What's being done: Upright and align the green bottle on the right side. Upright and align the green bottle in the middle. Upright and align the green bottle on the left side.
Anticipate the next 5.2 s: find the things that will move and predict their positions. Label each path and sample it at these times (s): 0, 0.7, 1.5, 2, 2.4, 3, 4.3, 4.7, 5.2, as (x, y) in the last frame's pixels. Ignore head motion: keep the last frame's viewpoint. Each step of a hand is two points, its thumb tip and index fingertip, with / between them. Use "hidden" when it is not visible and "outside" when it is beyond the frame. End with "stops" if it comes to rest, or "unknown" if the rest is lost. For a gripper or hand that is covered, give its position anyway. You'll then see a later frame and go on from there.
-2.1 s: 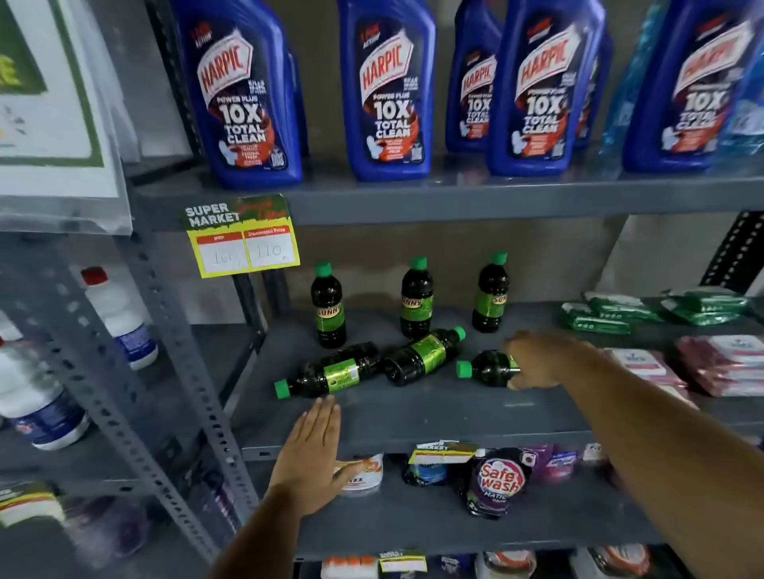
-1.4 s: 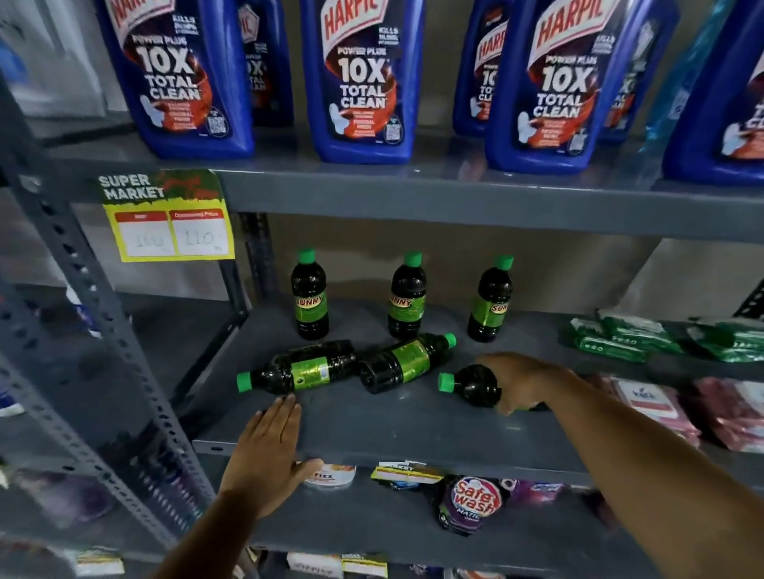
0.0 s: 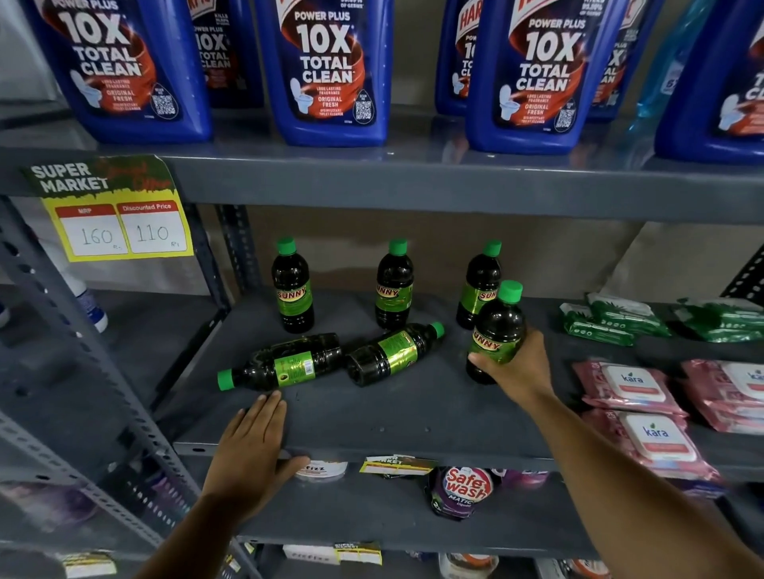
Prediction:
dark Sunny bottle with green cap: (393, 353) (393, 353) (389, 350) (393, 353) (393, 328) (394, 337) stops
dark Sunny bottle with green cap: (285, 364) (285, 364) (285, 364) (285, 364) (285, 364) (285, 364) (285, 364) (283, 366) (279, 343)
left hand: (310, 450)/(278, 409) (310, 451)/(281, 402) (309, 454)/(278, 410) (308, 450)/(276, 416) (307, 455)/(278, 412) (308, 451)/(281, 400) (265, 447)/(214, 396) (264, 449)/(220, 393) (262, 448)/(221, 392)
right hand: (472, 359)/(509, 331) (470, 369)/(498, 345) (375, 322)/(422, 350) (376, 330)/(402, 344) (371, 340)/(416, 302) (375, 365)/(398, 323) (334, 399)/(338, 369) (311, 373)/(291, 331) (289, 358)/(289, 317)

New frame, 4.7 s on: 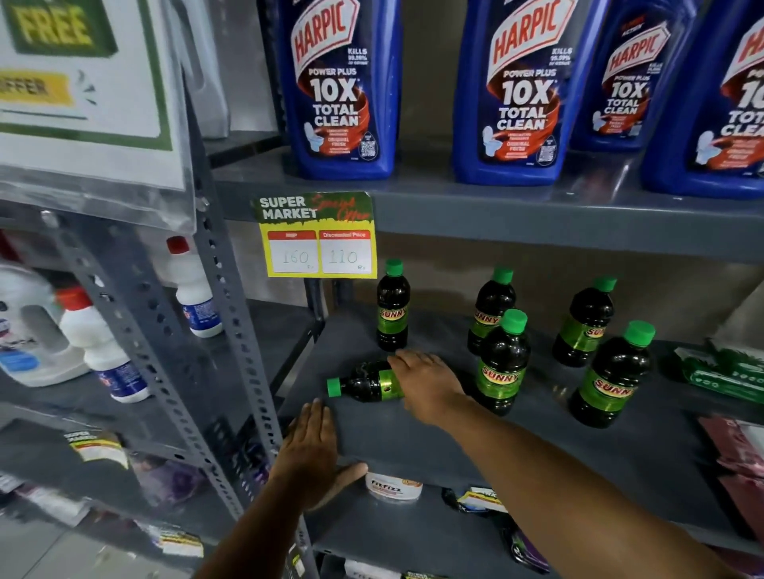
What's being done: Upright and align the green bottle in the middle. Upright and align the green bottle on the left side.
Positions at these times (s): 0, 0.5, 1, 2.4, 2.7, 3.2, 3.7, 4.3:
dark Sunny bottle with green cap: (501, 367) (501, 367) (501, 367) (501, 367) (501, 367) (499, 364) (501, 400) (504, 414)
dark Sunny bottle with green cap: (382, 382) (380, 360) (386, 346) (370, 395) stops
right hand: (409, 393)/(392, 349) (390, 376)/(391, 335) (375, 380)/(394, 348) (367, 436)/(384, 394) (373, 440)/(413, 383) (482, 399)/(509, 365) (489, 440)/(504, 392) (542, 434)/(583, 398)

